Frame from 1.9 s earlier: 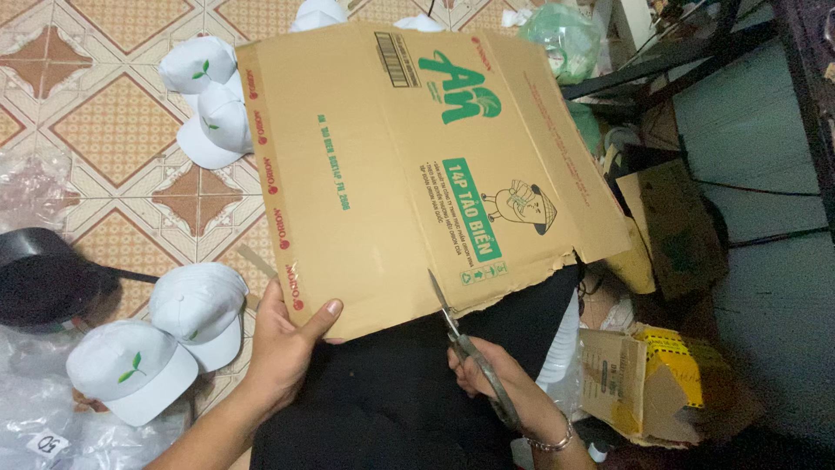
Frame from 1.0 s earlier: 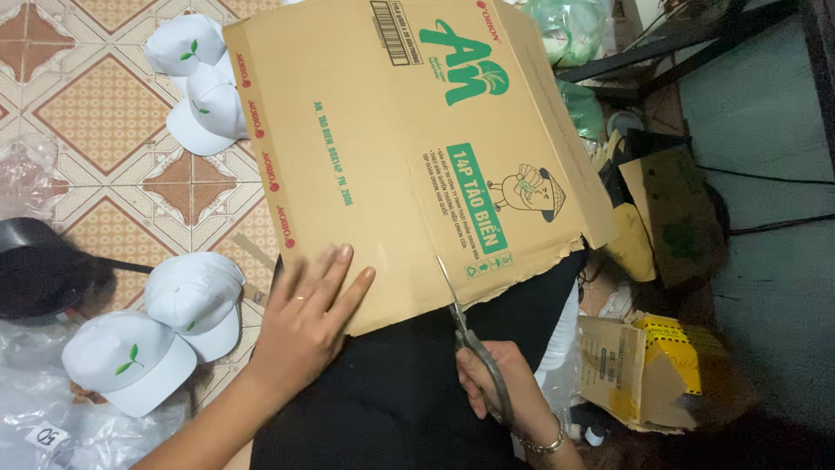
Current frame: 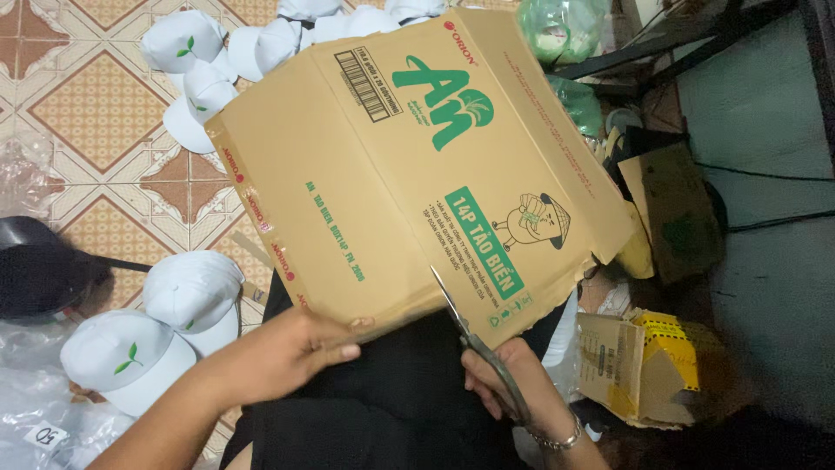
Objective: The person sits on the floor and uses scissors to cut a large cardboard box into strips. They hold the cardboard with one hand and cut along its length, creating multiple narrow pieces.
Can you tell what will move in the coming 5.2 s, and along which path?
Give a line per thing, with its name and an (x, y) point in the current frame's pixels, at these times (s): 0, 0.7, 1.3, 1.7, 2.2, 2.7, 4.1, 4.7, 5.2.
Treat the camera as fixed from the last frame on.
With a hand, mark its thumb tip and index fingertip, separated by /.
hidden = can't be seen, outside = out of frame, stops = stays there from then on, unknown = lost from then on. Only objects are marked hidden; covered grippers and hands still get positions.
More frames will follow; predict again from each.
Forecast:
metal scissors: (470, 339) (482, 338) (599, 424) (511, 336) (483, 326) (506, 377) (456, 316) (439, 300) (449, 288)
cardboard sheet with green An logo: (417, 183) (418, 198) (420, 212) (426, 186) (419, 185) (415, 205) (405, 214) (394, 211) (416, 209)
left hand: (349, 357)/(338, 359) (348, 321)/(359, 289) (324, 303)/(347, 272) (312, 270)/(312, 255) (331, 308)/(343, 289) (344, 370)/(355, 322) (317, 406)/(345, 356) (313, 418)/(336, 361) (304, 335)/(324, 318)
right hand: (463, 355)/(475, 385) (479, 353)/(479, 392) (640, 467)/(620, 429) (534, 331)/(519, 384) (494, 305)/(484, 373) (482, 340)/(469, 357) (463, 338)/(463, 354) (443, 315)/(445, 342) (455, 309)/(462, 335)

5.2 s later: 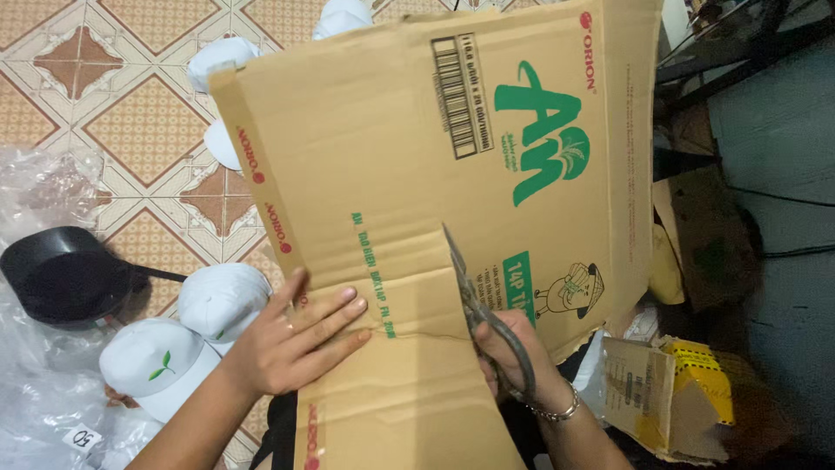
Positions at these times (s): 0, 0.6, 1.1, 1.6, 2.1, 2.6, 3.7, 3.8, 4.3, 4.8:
metal scissors: (474, 308) (465, 302) (459, 292) (458, 272) (442, 266) (439, 267) (411, 238) (403, 230) (367, 208) (341, 203)
cardboard sheet with green An logo: (444, 228) (417, 217) (437, 220) (441, 225) (435, 228) (432, 237) (437, 245) (440, 245) (427, 237) (423, 240)
left hand: (333, 345)/(353, 330) (322, 384)/(290, 373) (263, 276)/(248, 251) (326, 238)/(329, 230) (317, 255)/(321, 247) (302, 256)/(304, 246) (303, 254)/(304, 243) (302, 261)/(304, 249) (280, 257)/(283, 247) (269, 266)/(274, 261)
right hand: (479, 329)/(486, 356) (467, 309)/(468, 337) (453, 310)/(465, 336) (459, 284)/(470, 318) (440, 278)/(462, 315) (436, 281)/(458, 317) (400, 249)/(432, 285) (397, 238)/(430, 279) (356, 210)/(389, 256) (321, 200)/(363, 243)

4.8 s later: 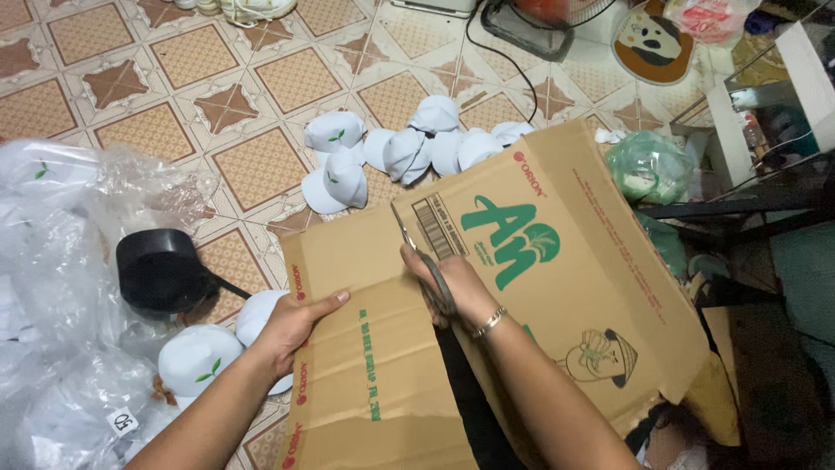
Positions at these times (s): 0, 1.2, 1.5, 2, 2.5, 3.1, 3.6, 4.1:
metal scissors: (420, 258) (444, 243) (466, 254) (551, 356) (541, 435) (546, 452) (529, 410) (519, 411)
cardboard sheet with green An logo: (483, 307) (547, 289) (547, 289) (502, 256) (438, 257) (449, 246) (444, 261) (444, 256)
cardboard strip with small green text: (359, 352) (275, 271) (352, 234) stops
left hand: (343, 299)/(345, 296) (238, 262)/(171, 292) (427, 289)/(423, 284) (398, 233)/(379, 210) (341, 234)/(332, 215) (375, 298)/(368, 280) (379, 333)/(371, 311) (377, 332)/(373, 314)
right hand: (404, 252)/(429, 297) (438, 246)/(430, 275) (453, 264)/(441, 278) (521, 356)/(522, 364) (550, 440)/outside (563, 461)/outside (534, 419)/(518, 445) (509, 424)/(519, 457)

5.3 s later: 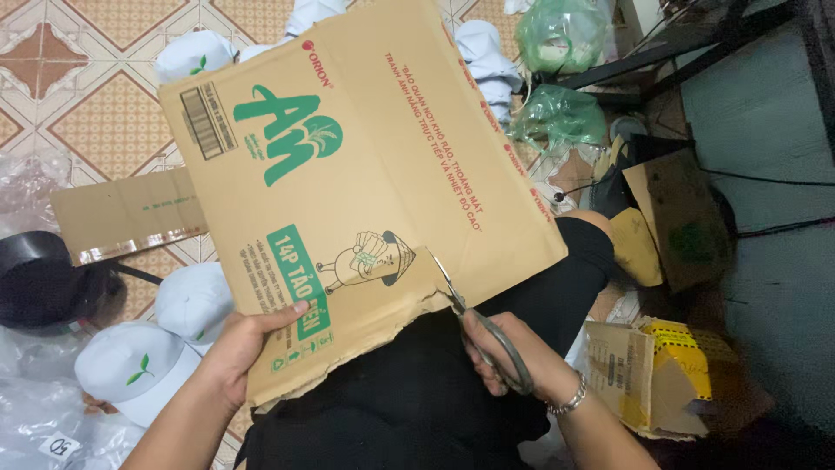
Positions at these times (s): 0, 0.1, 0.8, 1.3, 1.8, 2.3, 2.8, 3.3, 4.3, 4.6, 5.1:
metal scissors: (467, 313) (463, 312) (472, 316) (483, 318) (507, 320) (531, 360) (526, 372) (446, 272) (454, 277) (488, 309) (480, 310)
cardboard sheet with green An logo: (352, 209) (354, 209) (366, 223) (375, 229) (369, 245) (369, 255) (371, 258) (378, 265) (392, 278) (408, 290) (403, 288)
left hand: (300, 309)/(306, 297) (307, 314)/(315, 302) (294, 329)/(293, 309) (305, 320)/(313, 286) (323, 393)/(339, 343) (303, 416)/(333, 362) (282, 426)/(322, 375) (276, 298)/(290, 293) (296, 272)/(292, 256) (311, 293)/(313, 279) (312, 304)/(314, 290)
right hand: (469, 311)/(485, 360) (468, 306)/(484, 359) (456, 323)/(472, 359) (486, 310)/(481, 359) (491, 298)/(486, 343) (487, 334)/(482, 347) (487, 327)/(477, 345) (476, 351)/(465, 331) (464, 339)/(453, 337) (484, 330)/(486, 338) (470, 341)/(473, 341)

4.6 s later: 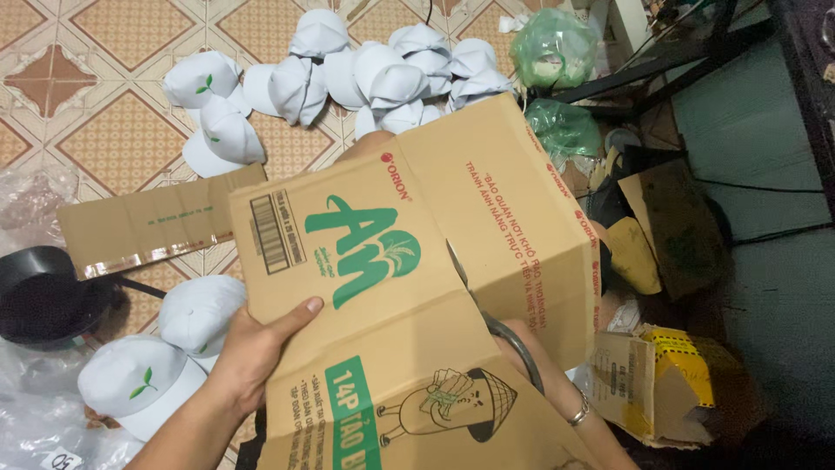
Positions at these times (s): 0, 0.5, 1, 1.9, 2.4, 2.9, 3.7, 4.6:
metal scissors: (488, 320) (481, 321) (482, 318) (472, 300) (457, 266) (473, 243) (456, 217) (478, 213)
cardboard sheet with green An logo: (411, 300) (406, 299) (410, 305) (414, 302) (413, 299) (433, 304) (430, 297) (431, 304)
left hand: (315, 305)/(317, 290) (316, 315)/(317, 302) (323, 326)/(326, 310) (310, 263)/(310, 249) (311, 264)/(312, 253) (328, 260)/(335, 252) (322, 251)/(329, 245) (308, 204)/(308, 196)
right hand: (485, 340)/(487, 349) (471, 352)/(474, 352) (477, 333)/(483, 342) (469, 315)/(470, 330) (462, 274)/(470, 291) (468, 262)/(483, 284) (452, 230)/(471, 250) (468, 223)/(483, 250)

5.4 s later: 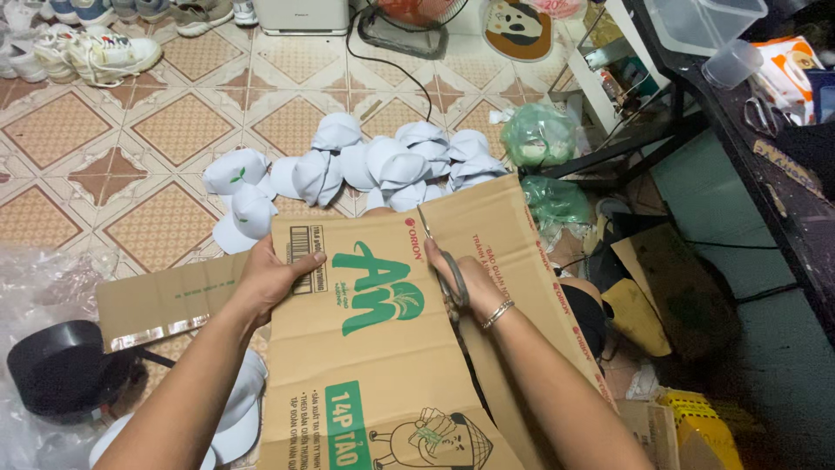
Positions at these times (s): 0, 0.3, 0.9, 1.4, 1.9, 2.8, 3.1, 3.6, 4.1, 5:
metal scissors: (438, 255) (451, 245) (551, 312) (578, 288) (605, 263) (626, 339) (594, 300) (608, 280) (591, 304) (569, 390)
cardboard sheet with green An logo: (417, 346) (363, 385) (38, 262) (175, 280) (163, 288) stops
cardboard strip with red text: (528, 300) (528, 300) (448, 290) (493, 274) (506, 207) (500, 273) (495, 253) (528, 237) (541, 265) (545, 254)
small taped cardboard template strip: hidden hidden hidden hidden hidden (364, 287) (367, 292) (459, 289) (501, 392) (503, 375)
left hand: (323, 257)/(316, 237) (334, 279)/(331, 261) outside (141, 333)/(145, 330) (234, 237)/(221, 229) (362, 302)/(350, 301) (353, 296)/(348, 289) (417, 307)/(417, 292) (464, 386)/(455, 375) (465, 367)/(463, 362)
right hand: (428, 244)/(443, 290) (434, 242)/(448, 280) (531, 318)/(553, 310) (554, 303)/(572, 305) (572, 251)/(590, 262) (579, 343)/(587, 352) (557, 312)/(572, 320) (568, 283)/(585, 289) (555, 301)/(565, 306) (533, 394)/(547, 376)

